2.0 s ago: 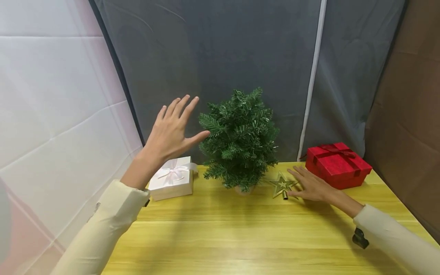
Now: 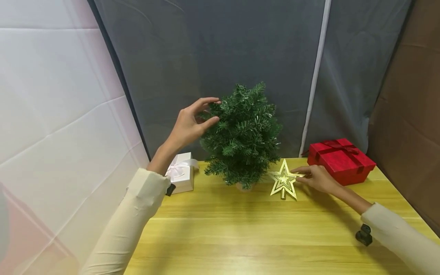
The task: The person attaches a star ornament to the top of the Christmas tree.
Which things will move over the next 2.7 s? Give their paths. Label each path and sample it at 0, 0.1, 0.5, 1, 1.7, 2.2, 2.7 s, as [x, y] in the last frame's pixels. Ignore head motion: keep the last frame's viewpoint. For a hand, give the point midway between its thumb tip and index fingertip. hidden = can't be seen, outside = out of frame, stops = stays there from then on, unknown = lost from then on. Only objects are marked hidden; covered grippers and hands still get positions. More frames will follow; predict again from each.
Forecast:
gold star tree topper: [284, 180] [283, 180] [286, 176] [296, 156] [307, 118] [307, 92] [298, 71]
right hand: [284, 175] [284, 175] [288, 171] [299, 154] [312, 114] [313, 88] [305, 66]

